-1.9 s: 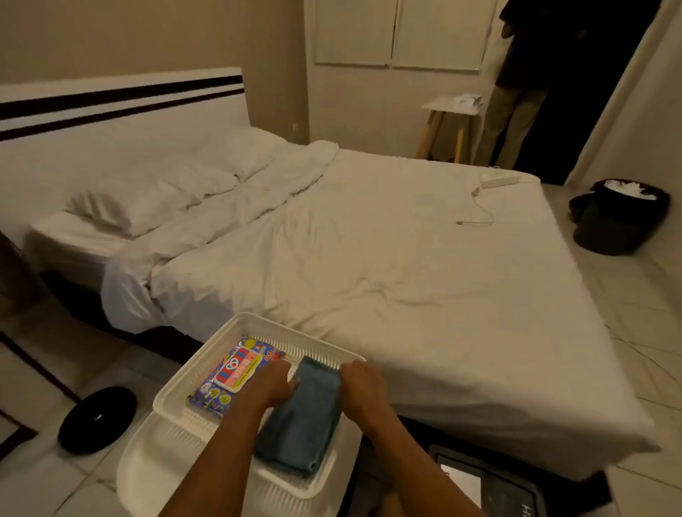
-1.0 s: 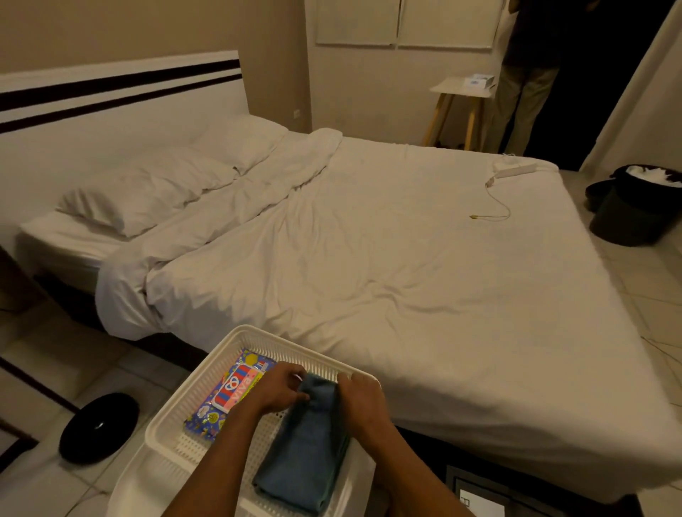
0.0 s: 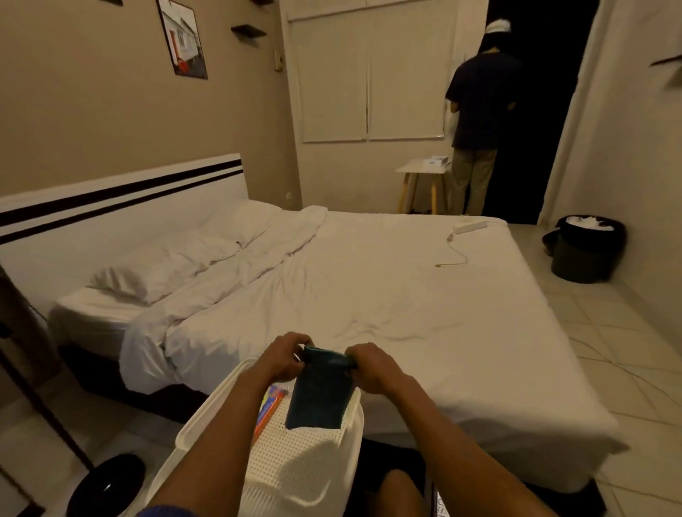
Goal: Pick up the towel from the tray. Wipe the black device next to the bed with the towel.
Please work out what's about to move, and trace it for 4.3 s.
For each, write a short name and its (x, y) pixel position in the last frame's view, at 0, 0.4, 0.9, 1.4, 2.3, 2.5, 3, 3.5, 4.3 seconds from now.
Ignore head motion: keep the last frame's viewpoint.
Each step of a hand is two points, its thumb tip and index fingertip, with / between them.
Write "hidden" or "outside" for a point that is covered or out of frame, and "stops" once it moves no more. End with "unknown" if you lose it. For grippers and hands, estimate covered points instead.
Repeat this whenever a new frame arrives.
blue towel: (321, 390) (425, 336) (521, 463) outside outside outside outside outside (509, 515)
left hand: (304, 367)/(311, 353) (390, 309)/(403, 299) (480, 426)/(488, 418) (482, 502)/(488, 487) (486, 472)/(486, 463) (480, 483)/(469, 456) (471, 498)/(464, 468) stops
right hand: (348, 371)/(348, 370) (453, 309)/(447, 306) (562, 435)/(552, 437) outside/(541, 505) (533, 495)/(531, 484) (506, 497)/(518, 467) (487, 502)/(507, 477) (482, 499)/(502, 474) (489, 491)/(503, 466)

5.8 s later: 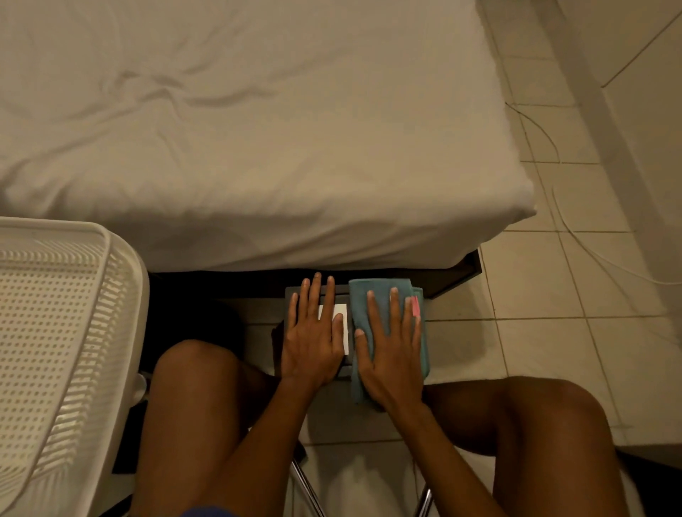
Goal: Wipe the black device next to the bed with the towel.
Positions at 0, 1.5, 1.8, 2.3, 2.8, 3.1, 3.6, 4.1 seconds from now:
blue towel: (384, 334) (387, 330) (381, 335) (377, 331) (374, 330) (369, 339) (365, 337) (362, 330)
left hand: (336, 315)/(325, 281) (334, 309)/(323, 275) (332, 310)/(322, 277) (325, 308)/(315, 276) (322, 310)/(315, 277) (305, 310)/(293, 280) (302, 308)/(290, 279) (298, 308)/(287, 279)
right hand: (360, 332)/(377, 295) (368, 307)/(381, 277) (360, 334)/(374, 300) (350, 330)/(368, 291) (347, 320)/(361, 282) (341, 345)/(354, 305) (338, 342)/(348, 302) (337, 327)/(343, 288)

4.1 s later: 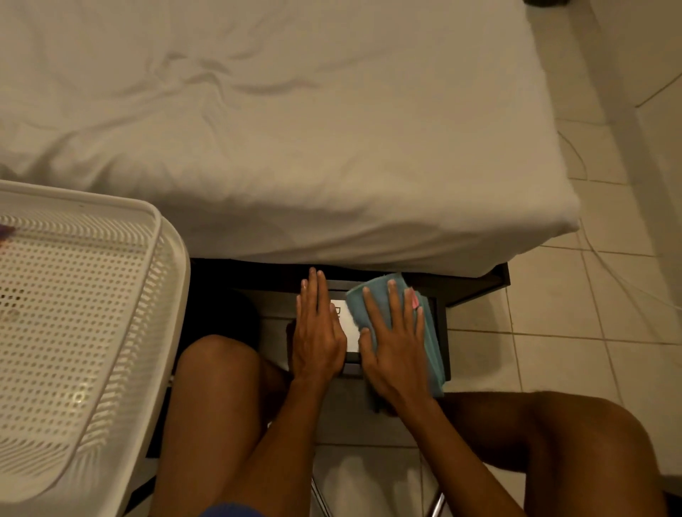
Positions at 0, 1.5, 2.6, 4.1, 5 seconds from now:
blue towel: (392, 333) (395, 340) (415, 340) (399, 336) (406, 332)
left hand: (328, 305)/(317, 274) (331, 305)/(318, 275) (356, 310)/(347, 275) stops
right hand: (366, 328)/(375, 289) (370, 325)/(384, 286) (395, 330)/(412, 294) (372, 333)/(393, 298) (393, 299)/(407, 272)

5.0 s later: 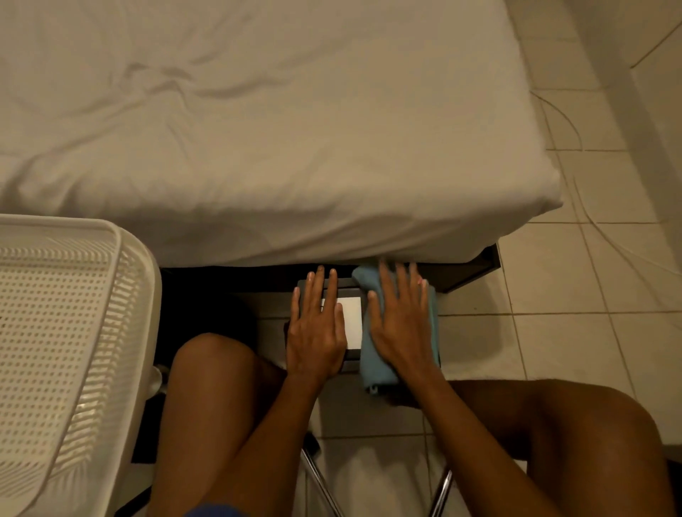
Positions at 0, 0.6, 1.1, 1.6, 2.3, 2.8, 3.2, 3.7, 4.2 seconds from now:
blue towel: (392, 326) (393, 329) (399, 336) (403, 337) (403, 337) (406, 343) (395, 341) (392, 336) (396, 332)
right hand: (376, 294)/(390, 265) (374, 319)/(391, 285) (390, 313)/(416, 287) (391, 325)/(415, 295) (383, 330)/(411, 296) (395, 318)/(427, 292) (373, 334)/(395, 298) (377, 308)/(406, 277) (377, 315)/(405, 282)

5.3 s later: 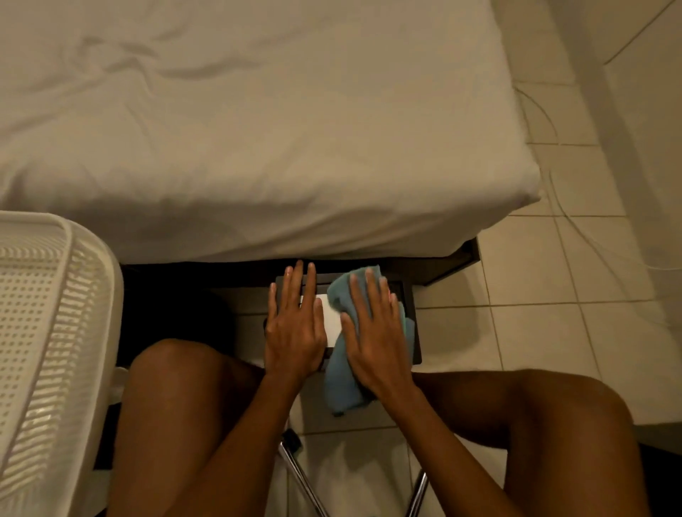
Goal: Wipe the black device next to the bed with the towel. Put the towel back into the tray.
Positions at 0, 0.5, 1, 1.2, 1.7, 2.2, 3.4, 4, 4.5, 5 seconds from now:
blue towel: (364, 336) (367, 328) (370, 335) (373, 327) (369, 339) (376, 347) (376, 329) (393, 322) (394, 319) (405, 350)
left hand: (315, 301)/(306, 268) (314, 297)/(303, 265) (311, 300)/(303, 268) (314, 297)/(304, 264) (312, 300)/(302, 267) (313, 299)/(303, 266) (325, 307)/(304, 272) (405, 340)/(394, 322) (423, 341)/(408, 330) (397, 312)/(393, 334)
right hand: (347, 315)/(359, 278) (362, 286)/(379, 259) (351, 329)/(357, 290) (354, 308)/(362, 273) (349, 344)/(353, 303) (359, 325)/(374, 290) (421, 340)/(417, 337) (419, 338)/(418, 329) (426, 337)/(423, 319) (438, 335)/(431, 318)

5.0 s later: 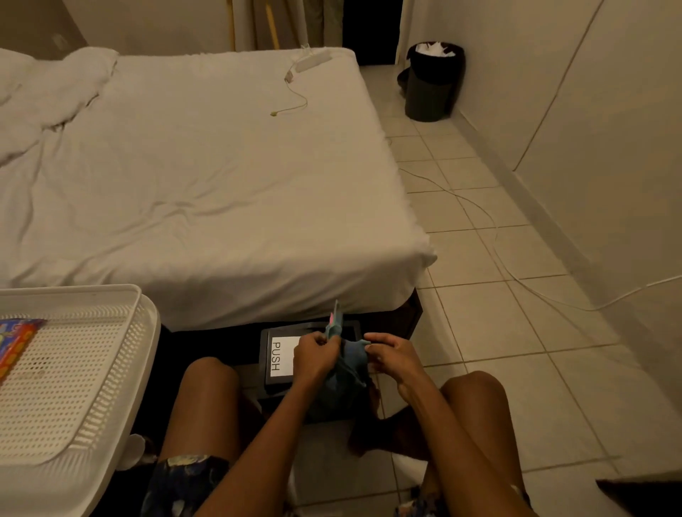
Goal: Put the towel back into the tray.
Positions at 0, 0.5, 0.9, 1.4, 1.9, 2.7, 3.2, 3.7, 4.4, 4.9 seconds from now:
blue towel: (346, 365) (329, 316) (339, 272) (340, 268) (323, 263) (335, 264) (332, 265) (307, 224) (284, 208) (281, 212)
left hand: (337, 336)/(336, 353) (295, 287)/(298, 311) (257, 253)/(263, 249) (250, 227)/(250, 218) (283, 199)/(279, 197) (300, 226)/(327, 197) (289, 241)/(322, 198) (274, 189)/(283, 193) (255, 112)/(258, 113) (256, 103)/(263, 96)
right hand: (368, 350)/(364, 341) (378, 288)/(363, 271) (436, 195)/(414, 169) (439, 148)/(416, 124) (381, 180)/(377, 162) (322, 189)/(332, 172) (326, 203)/(327, 177) (338, 145)/(327, 118) (343, 156)/(335, 120) (279, 133)/(282, 129)

